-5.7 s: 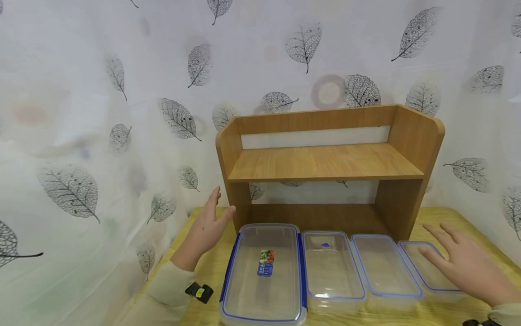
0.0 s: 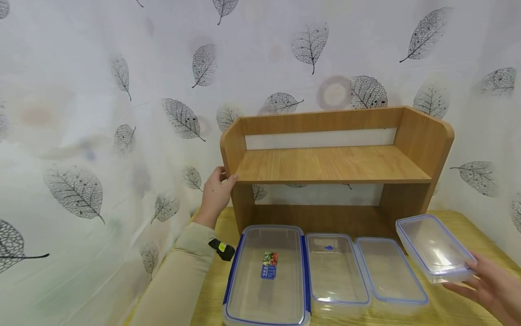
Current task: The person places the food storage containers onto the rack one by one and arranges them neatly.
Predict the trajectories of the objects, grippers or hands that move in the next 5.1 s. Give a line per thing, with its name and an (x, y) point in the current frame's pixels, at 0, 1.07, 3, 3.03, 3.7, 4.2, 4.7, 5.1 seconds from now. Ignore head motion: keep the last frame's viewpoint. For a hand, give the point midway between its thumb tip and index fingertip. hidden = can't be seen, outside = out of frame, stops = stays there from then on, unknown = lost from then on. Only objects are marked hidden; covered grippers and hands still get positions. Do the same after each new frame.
small clear food container with blue-rimmed lid: (434, 250) (414, 201) (397, 176) (396, 176) (392, 171) (391, 170) stops
right hand: (460, 255) (435, 207) (416, 177) (416, 177) (410, 173) (413, 173) (412, 171) (409, 170)

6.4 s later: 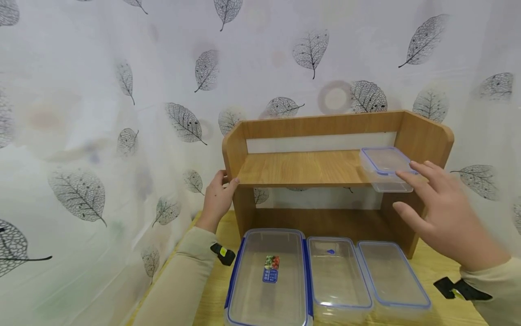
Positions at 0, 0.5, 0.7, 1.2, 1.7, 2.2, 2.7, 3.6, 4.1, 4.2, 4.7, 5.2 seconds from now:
small clear food container with blue-rimmed lid: (389, 169) (388, 169) (388, 169) (386, 167) (384, 164) (382, 162) (381, 161) stops
right hand: (398, 187) (386, 193) (387, 192) (385, 189) (383, 185) (382, 184) (381, 182) (379, 179) (378, 177) (378, 177) (380, 178) (386, 193)

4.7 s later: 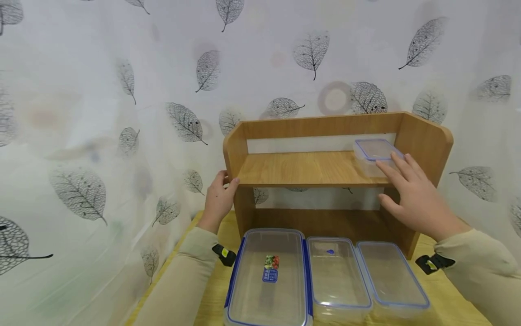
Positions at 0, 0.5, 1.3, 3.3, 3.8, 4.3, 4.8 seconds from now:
right hand: (380, 179) (387, 193) (409, 239) unknown

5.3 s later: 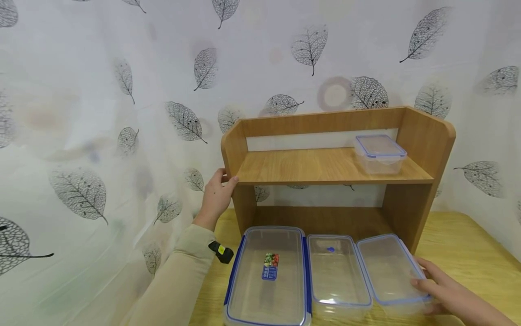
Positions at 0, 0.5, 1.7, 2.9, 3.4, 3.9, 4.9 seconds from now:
medium clear food container with light blue-rimmed lid: (392, 273) (394, 272) hidden (382, 248) (371, 238) (361, 225) (335, 203)

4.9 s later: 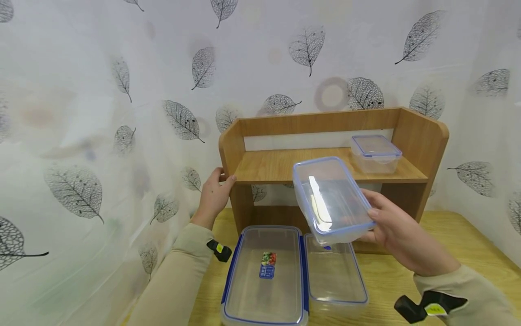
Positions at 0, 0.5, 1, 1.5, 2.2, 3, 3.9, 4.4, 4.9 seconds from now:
medium clear food container with light blue-rimmed lid: (332, 201) (319, 195) (310, 186) (301, 176) (296, 168) (293, 165) stops
right hand: (359, 199) (344, 193) (332, 184) (321, 174) (316, 168) (313, 163) (311, 169) (296, 186) (293, 189)

